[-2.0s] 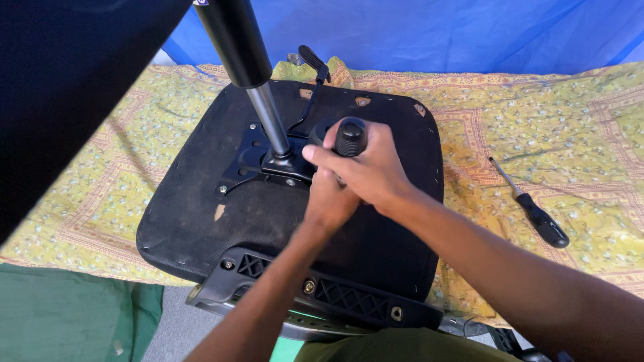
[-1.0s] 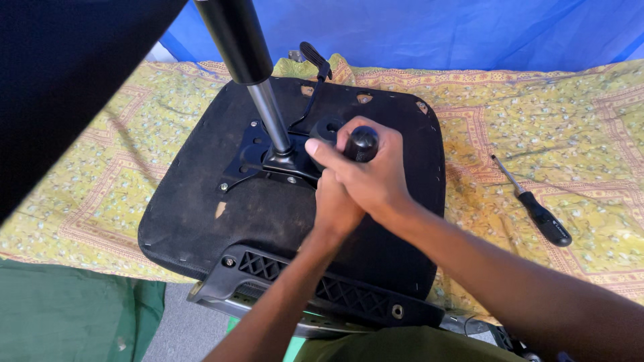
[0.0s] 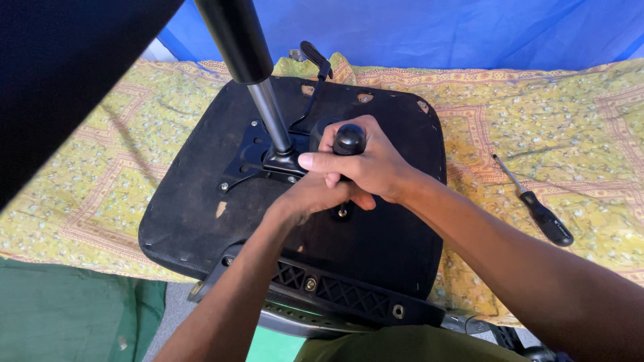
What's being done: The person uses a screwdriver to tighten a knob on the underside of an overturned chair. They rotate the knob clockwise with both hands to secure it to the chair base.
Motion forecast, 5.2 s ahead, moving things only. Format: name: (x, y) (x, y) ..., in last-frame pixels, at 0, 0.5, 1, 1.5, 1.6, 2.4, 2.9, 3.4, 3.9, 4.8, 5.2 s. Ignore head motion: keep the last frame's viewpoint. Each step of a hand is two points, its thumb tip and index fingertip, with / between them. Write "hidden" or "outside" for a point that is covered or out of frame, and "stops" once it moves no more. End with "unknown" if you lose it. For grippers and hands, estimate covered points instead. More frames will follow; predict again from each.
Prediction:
black screwdriver with ribbed round handle: (349, 144) (350, 143) (350, 138) (352, 143) (355, 137) (347, 138) (349, 148) (358, 142) (348, 143) (363, 144) (352, 144)
left hand: (363, 196)/(364, 197) (367, 167)/(357, 156) (368, 162)/(373, 158) (363, 186)/(372, 182) (370, 172)/(367, 161) (367, 165)/(356, 158) (365, 187)/(374, 187) (374, 174)/(373, 164) (363, 163)/(348, 158) (376, 178)/(374, 164) (366, 180)/(368, 166)
right hand: (305, 160)/(328, 170) (302, 147)/(331, 161) (311, 145)/(320, 146) (312, 158)/(333, 167) (312, 151)/(332, 158) (302, 145)/(321, 147) (309, 167)/(337, 171) (312, 151)/(341, 156) (306, 152)/(330, 139) (319, 144)/(338, 157) (312, 152)/(328, 167)

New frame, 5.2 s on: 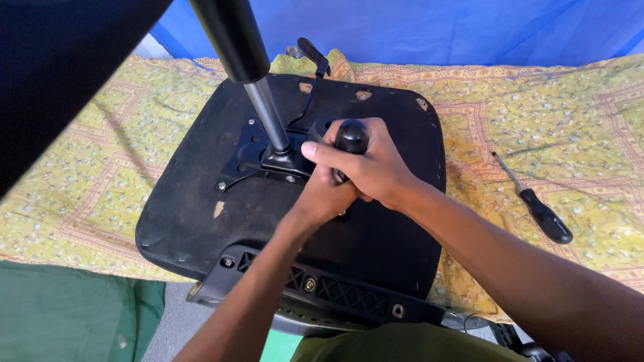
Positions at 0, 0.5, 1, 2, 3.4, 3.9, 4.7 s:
black screwdriver with ribbed round handle: (351, 142) (348, 150) (353, 141) (343, 147) (343, 150) (347, 150) (340, 151)
left hand: (366, 178)/(368, 164) (359, 199)/(359, 202) (369, 163)/(360, 154) (357, 192)/(363, 193) (360, 185)/(366, 186) (368, 165)/(367, 154) (359, 187)/(359, 191)
right hand: (310, 150)/(327, 166) (309, 163)/(336, 179) (306, 138)/(330, 147) (305, 162)/(325, 175) (302, 162)/(327, 180) (301, 153)/(318, 167) (303, 175)/(330, 182)

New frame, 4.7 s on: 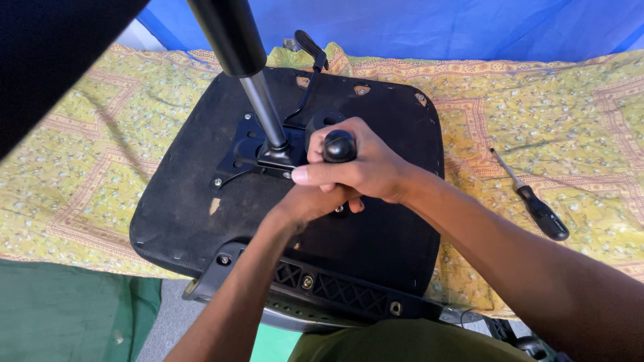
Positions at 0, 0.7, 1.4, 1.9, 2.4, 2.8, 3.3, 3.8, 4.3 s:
black screwdriver with ribbed round handle: (339, 150) (343, 155) (348, 169) (355, 148) (340, 146) (345, 154) (347, 148) (345, 140) (349, 143)
left hand: (359, 186)/(358, 190) (355, 198)/(355, 207) (362, 202)/(362, 198) (370, 173)/(370, 160) (360, 170)/(351, 162) (356, 184)/(362, 183) (360, 165)/(352, 153) (366, 171)/(363, 167) (366, 190)/(366, 198)
right hand: (303, 174)/(330, 181) (307, 181)/(333, 184) (313, 200)/(342, 200) (304, 142)/(333, 158) (300, 155)/(317, 148) (307, 171)/(331, 184) (296, 145)/(325, 150) (298, 143)/(318, 151) (309, 162)/(334, 178)

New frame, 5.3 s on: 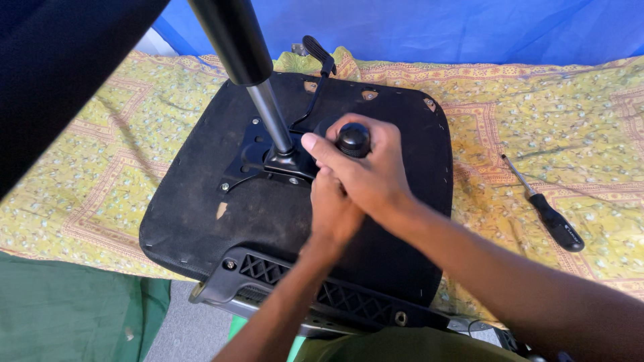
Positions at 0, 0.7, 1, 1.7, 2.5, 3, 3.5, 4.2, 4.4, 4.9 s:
left hand: (369, 172)/(366, 169) (368, 166)/(362, 155) (368, 186)/(371, 183) (364, 192)/(363, 194) (366, 181)/(366, 190) (373, 181)/(373, 184) (364, 159)/(352, 148) (374, 168)/(374, 172) (374, 181)/(372, 191) (376, 165)/(375, 173)
right hand: (310, 142)/(328, 156) (308, 144)/(327, 143) (311, 162)/(332, 174) (309, 172)/(332, 183) (303, 172)/(328, 170) (308, 164)/(335, 168) (301, 147)/(327, 147) (308, 140)/(338, 146) (310, 159)/(337, 162) (311, 141)/(339, 149)

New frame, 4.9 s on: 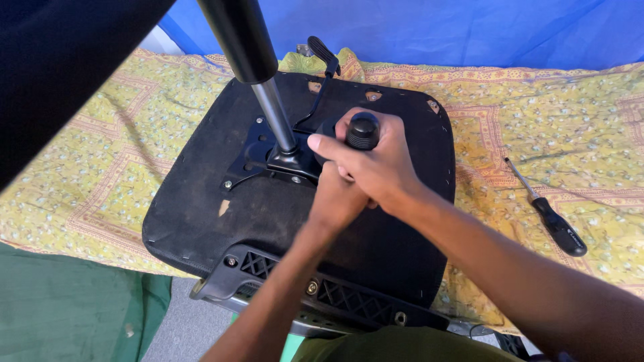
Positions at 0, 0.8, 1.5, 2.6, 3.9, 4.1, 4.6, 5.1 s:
black screwdriver with ribbed round handle: (361, 136) (358, 135) (356, 137) (346, 137) (350, 140) stops
left hand: (379, 167)/(378, 175) (376, 181)/(380, 177) (371, 179)/(373, 181) (367, 165)/(359, 156) (368, 171)/(373, 166) (370, 162)/(352, 146) (369, 173)/(372, 176) (367, 189)/(374, 195)
right hand: (316, 142)/(344, 150) (317, 155)/(343, 157) (310, 161)/(338, 154) (312, 151)/(334, 132) (309, 161)/(329, 167) (300, 157)/(325, 147) (303, 174)/(332, 164) (304, 167)/(333, 164)

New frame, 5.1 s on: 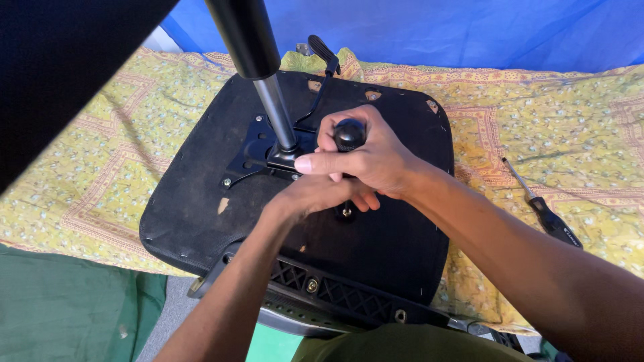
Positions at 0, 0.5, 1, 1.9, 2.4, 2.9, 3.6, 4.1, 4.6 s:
left hand: (366, 187)/(373, 193) (375, 165)/(377, 153) (362, 165)/(348, 151) (382, 170)/(380, 165) (370, 163)/(364, 156) (372, 182)/(375, 187) (374, 187)/(373, 192) (376, 168)/(373, 157) (365, 165)/(359, 165)
right hand: (304, 165)/(334, 162) (298, 147)/(332, 146) (299, 144)/(319, 140) (309, 148)/(338, 156) (306, 144)/(324, 141) (309, 160)/(337, 168) (316, 159)/(340, 167) (303, 151)/(333, 152) (302, 145)/(319, 146)

